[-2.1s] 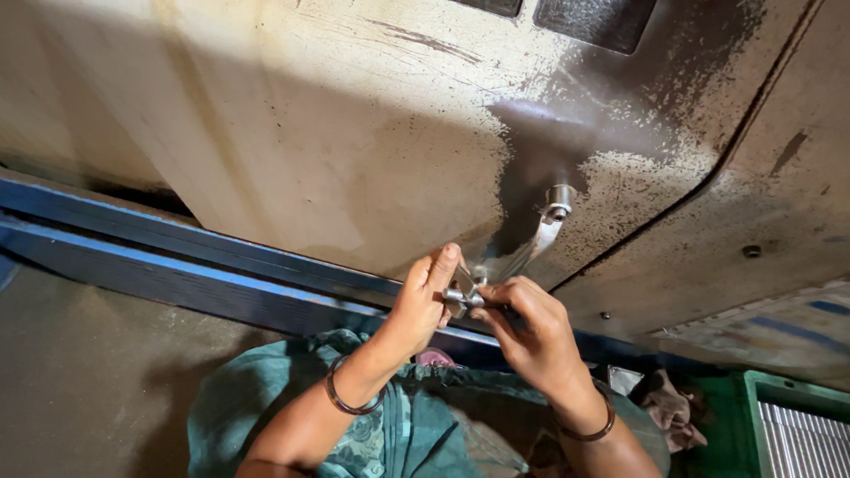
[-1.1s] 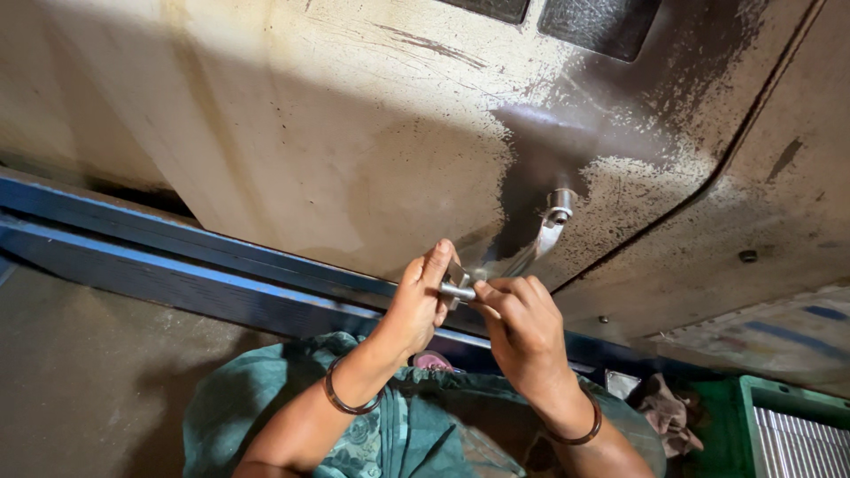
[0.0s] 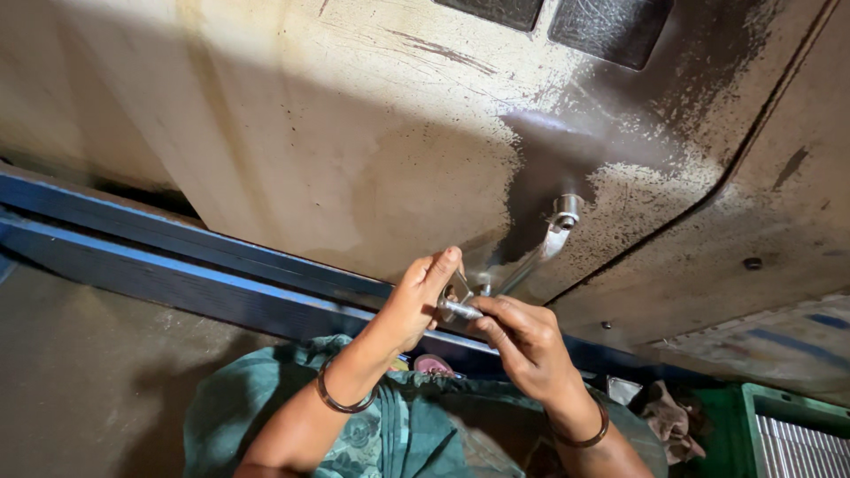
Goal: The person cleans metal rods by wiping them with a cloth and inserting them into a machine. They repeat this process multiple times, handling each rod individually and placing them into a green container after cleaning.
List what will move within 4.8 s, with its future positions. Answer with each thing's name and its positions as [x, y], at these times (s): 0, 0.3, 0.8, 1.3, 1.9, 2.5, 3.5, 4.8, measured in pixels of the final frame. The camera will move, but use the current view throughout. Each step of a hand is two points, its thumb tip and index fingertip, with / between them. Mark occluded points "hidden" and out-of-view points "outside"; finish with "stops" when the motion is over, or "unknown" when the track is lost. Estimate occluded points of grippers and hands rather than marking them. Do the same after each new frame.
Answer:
shiny metal rod: [469, 312] [464, 314] [526, 342] [671, 432] outside outside outside outside
small flat metal gauge: [456, 288] [459, 296] [484, 312] [635, 412] outside outside hidden hidden
left hand: [449, 252]/[456, 287] [452, 260]/[457, 294] [467, 271]/[457, 286] [581, 393]/[558, 392] outside outside outside outside
right hand: [479, 319]/[471, 303] [475, 320]/[466, 309] [501, 344]/[507, 310] [665, 434]/[663, 413] outside outside [713, 473]/[721, 464] outside/[845, 477]

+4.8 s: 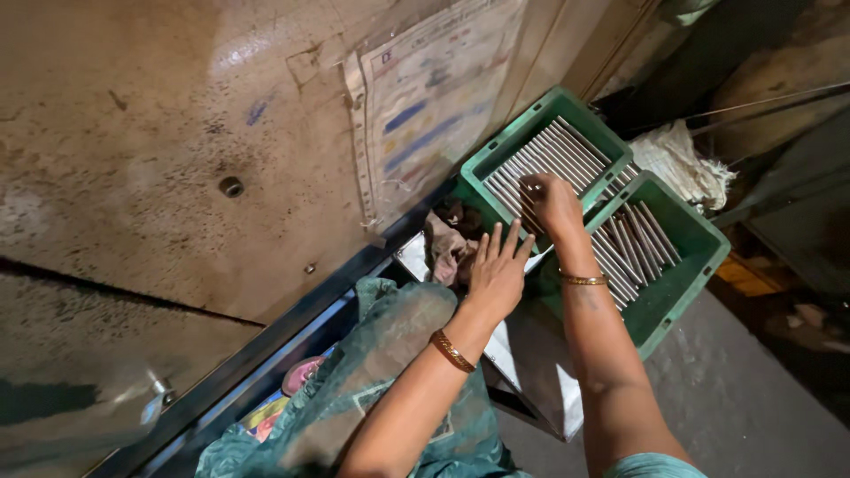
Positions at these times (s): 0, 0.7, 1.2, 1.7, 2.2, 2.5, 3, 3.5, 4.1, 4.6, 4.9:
pinkish-brown cloth rag: [449, 250] hidden hidden [463, 267] [459, 263] [466, 276] [462, 270] [400, 279] [411, 249] [424, 284] [438, 255]
left hand: [516, 269]/[530, 236] [443, 264]/[440, 233] [424, 278]/[427, 254] [475, 296]/[424, 242] [462, 267]/[450, 237] [447, 274]/[465, 270] [470, 284]/[469, 282] [378, 277]/[409, 246] [366, 281]/[426, 243] [365, 271]/[417, 229] [438, 281]/[463, 254]
right hand: [531, 195]/[525, 180] [422, 268]/[432, 225] [394, 256]/[408, 246] [476, 288]/[453, 262] [519, 344]/[465, 258] [561, 345]/[473, 243] [476, 291]/[468, 216] [403, 312]/[400, 271] [411, 261]/[399, 237] [417, 312]/[406, 281] [420, 300]/[432, 247]

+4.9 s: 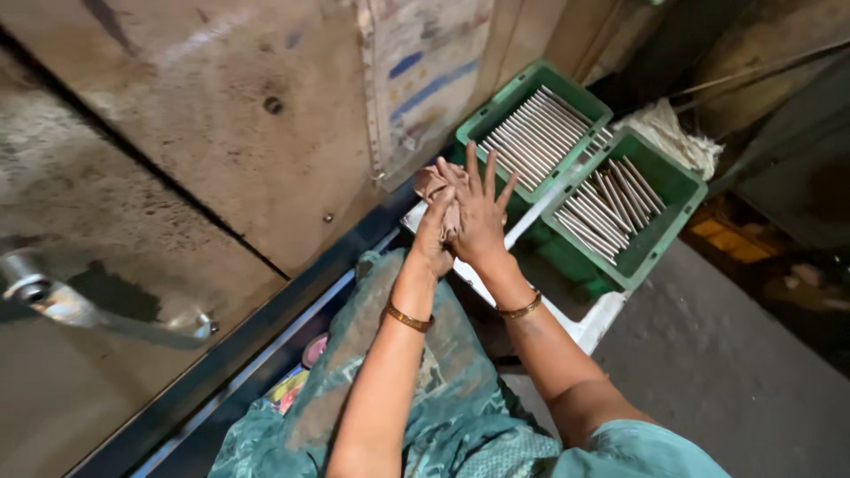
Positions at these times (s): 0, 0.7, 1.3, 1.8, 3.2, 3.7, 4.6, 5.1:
pinkish-brown cloth rag: [444, 193] [492, 211] [479, 220] [435, 256] outside outside [182, 452] [138, 456]
shiny metal rod: hidden hidden [611, 227] [605, 153] outside [67, 405] [148, 397] [170, 299]
left hand: [446, 187]/[465, 171] [498, 194]/[504, 197] [447, 189]/[480, 189] [363, 235]/[430, 203] outside outside [180, 420]/[155, 427] [104, 453]/[51, 390]
right hand: [432, 208]/[440, 159] [607, 198]/[603, 190] [606, 220]/[613, 218] [635, 169]/[647, 177] outside/[108, 477] [137, 407]/[145, 415] [102, 446]/[97, 434] [206, 261]/[179, 256]

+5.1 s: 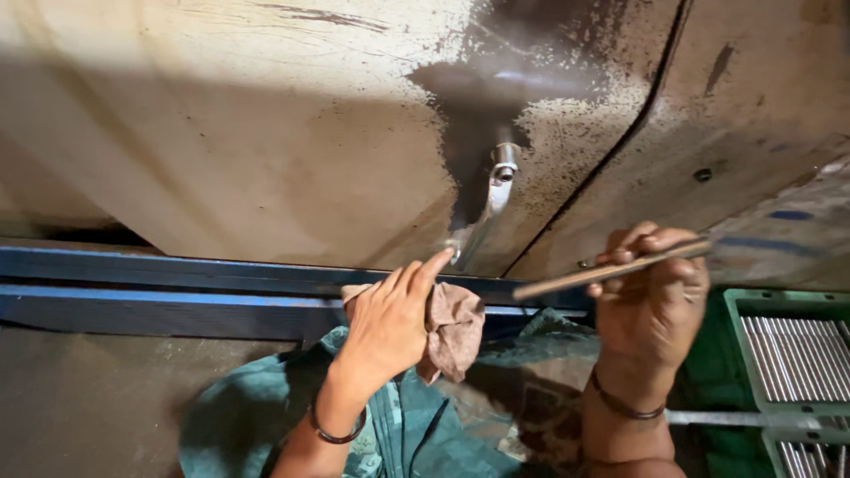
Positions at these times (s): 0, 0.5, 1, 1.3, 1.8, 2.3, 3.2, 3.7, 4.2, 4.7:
pinkish-brown cloth rag: [445, 328] [466, 388] [450, 398] [519, 352] [702, 348] [661, 327] stops
shiny metal rod: [612, 270] [528, 288] [500, 276] [523, 278] [578, 288] [568, 279] [538, 279] [547, 259] [529, 280] [520, 286]
left hand: [426, 306]/[446, 247] [490, 347]/[477, 308] [465, 313]/[467, 307] [498, 319]/[494, 310] [555, 315]/[546, 311] [541, 306]/[533, 294] [513, 354]/[525, 329] [490, 308]/[501, 291] [480, 284]/[487, 272] [484, 289]/[486, 289]
right hand: [689, 274]/[649, 251] [577, 277]/[552, 261] [457, 406]/[474, 253] [543, 322]/[532, 280] [710, 305]/[715, 293] [722, 268]/[728, 256] [559, 242]/[553, 201] [576, 245]/[603, 187] [550, 291]/[600, 262] [541, 298]/[578, 281]

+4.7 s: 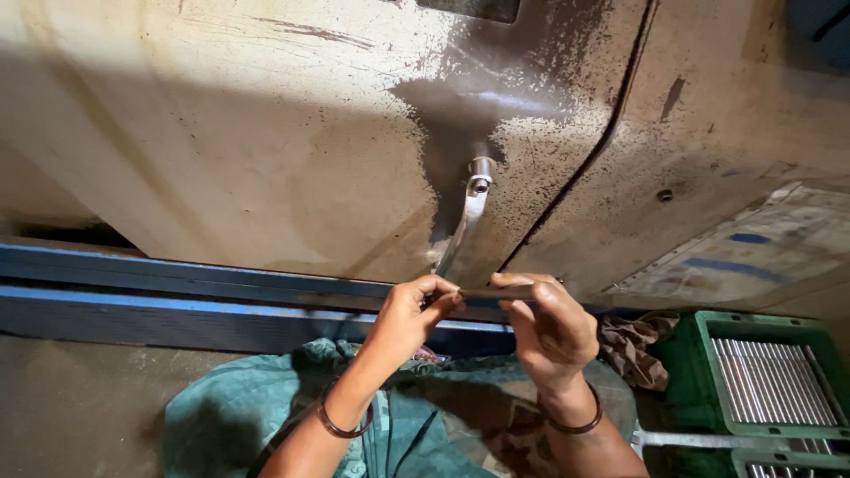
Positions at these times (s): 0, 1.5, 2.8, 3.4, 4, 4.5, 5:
shiny metal rod: [489, 293] [616, 249] [548, 159] [634, 177] [612, 182] [641, 186] [664, 96]
left hand: [457, 298]/[460, 298] [453, 291]/[465, 286] [498, 177]/[486, 125] [476, 188]/[502, 133] [475, 189]/[507, 145] [472, 190]/[504, 147] [463, 199]/[498, 156]
right hand: [507, 304]/[537, 285] [638, 270]/[603, 201] [520, 156]/[534, 132] [639, 166]/[638, 144] [607, 160]/[605, 148] [636, 178]/[638, 152] [604, 83]/[664, 37]

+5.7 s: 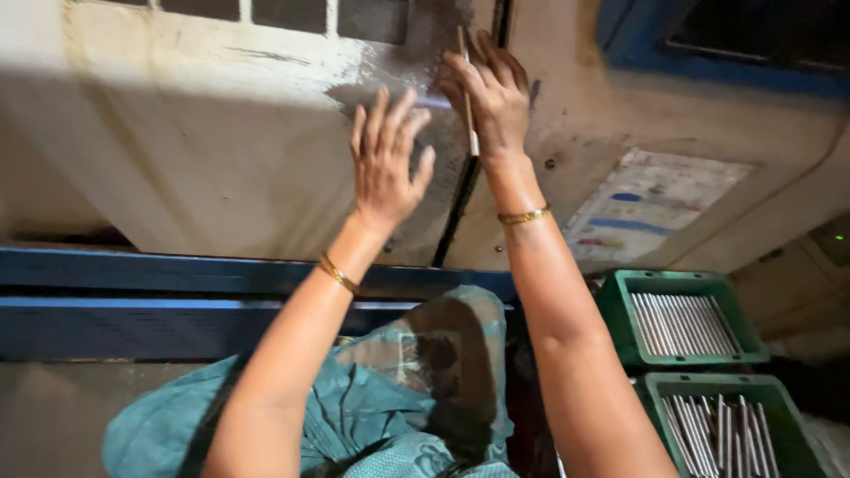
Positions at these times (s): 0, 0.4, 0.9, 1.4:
shiny metal rod: [467, 90] [472, 94] [485, 34] [405, 28]
left hand: [427, 150]/[424, 113] [386, 44]/outside [371, 56]/outside [361, 50]/outside
right hand: [441, 82]/[450, 55] [446, 85]/[457, 59] [465, 19]/outside [378, 23]/outside

